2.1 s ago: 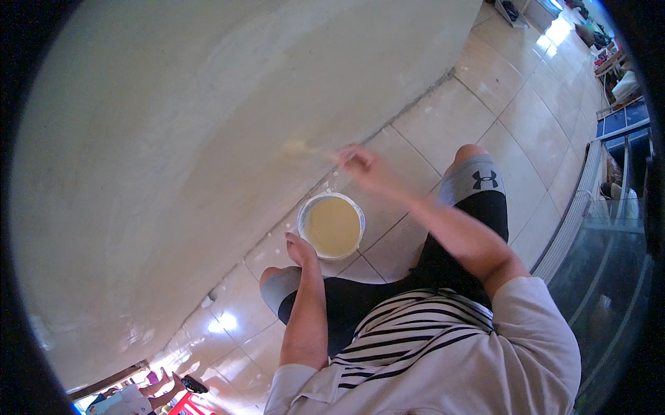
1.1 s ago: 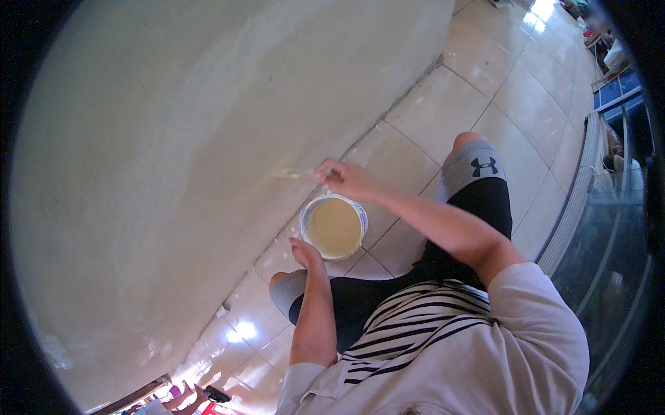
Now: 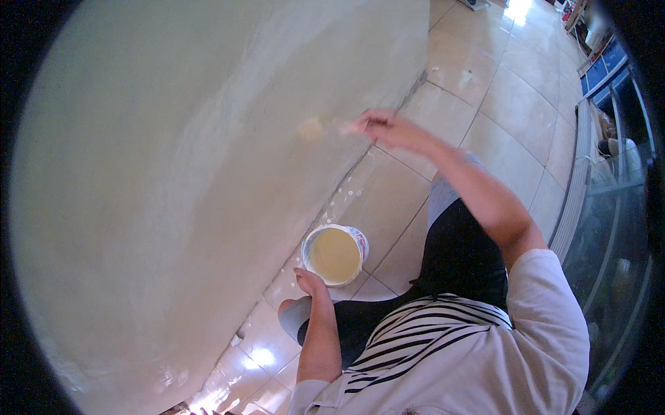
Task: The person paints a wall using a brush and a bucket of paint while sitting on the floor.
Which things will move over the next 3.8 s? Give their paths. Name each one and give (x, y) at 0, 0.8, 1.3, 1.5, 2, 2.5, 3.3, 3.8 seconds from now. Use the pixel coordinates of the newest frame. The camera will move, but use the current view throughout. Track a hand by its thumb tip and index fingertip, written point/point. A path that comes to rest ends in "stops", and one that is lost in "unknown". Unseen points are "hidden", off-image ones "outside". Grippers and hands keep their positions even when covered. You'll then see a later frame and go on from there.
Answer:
wooden-handled paintbrush: (335, 128) (312, 204) (387, 128) (396, 97) (334, 205) (392, 113) (356, 163) (384, 136)
right hand: (362, 129)/(358, 129) (328, 220)/(328, 212) (395, 127)/(396, 125) (396, 110)/(399, 107) (348, 207)/(349, 203) (398, 124)/(399, 121) (368, 168)/(366, 162) (379, 144)/(376, 142)

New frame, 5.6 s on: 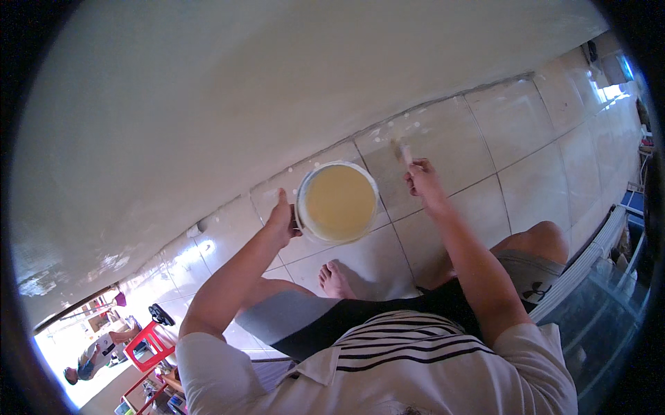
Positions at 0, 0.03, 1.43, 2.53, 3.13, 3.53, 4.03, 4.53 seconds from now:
wooden-handled paintbrush: (406, 158) (397, 156) (307, 173) (360, 141) (307, 181) (373, 136) (362, 145) (383, 128)
white plastic paint bucket: (338, 201) (333, 204) (276, 226) stops
left hand: (279, 191)/(305, 209) (274, 192)/(301, 210) (325, 277)/(306, 261) (310, 277)/(298, 256) (318, 274)/(306, 253) (307, 273)/(303, 251) (316, 272)/(306, 251) (318, 269)/(309, 248)
right hand: (408, 165)/(408, 165) (401, 165)/(401, 167) (320, 178)/(320, 173) (369, 152)/(369, 148) (322, 187)/(321, 181) (384, 149)/(385, 144) (362, 155)/(363, 153) (392, 136)/(392, 132)

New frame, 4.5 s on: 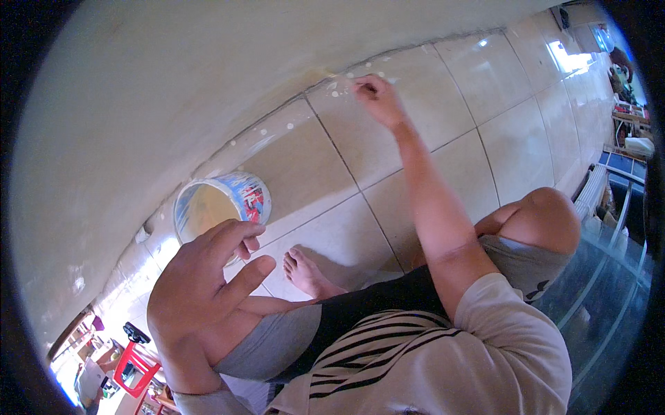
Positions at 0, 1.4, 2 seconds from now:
wooden-handled paintbrush: (345, 80) (209, 216) hidden
left hand: (271, 266)/(256, 235) (109, 205)/(128, 209) (92, 223)/(118, 224)
right hand: (356, 88)/(356, 84) (226, 214)/(223, 204) (218, 217)/(222, 210)

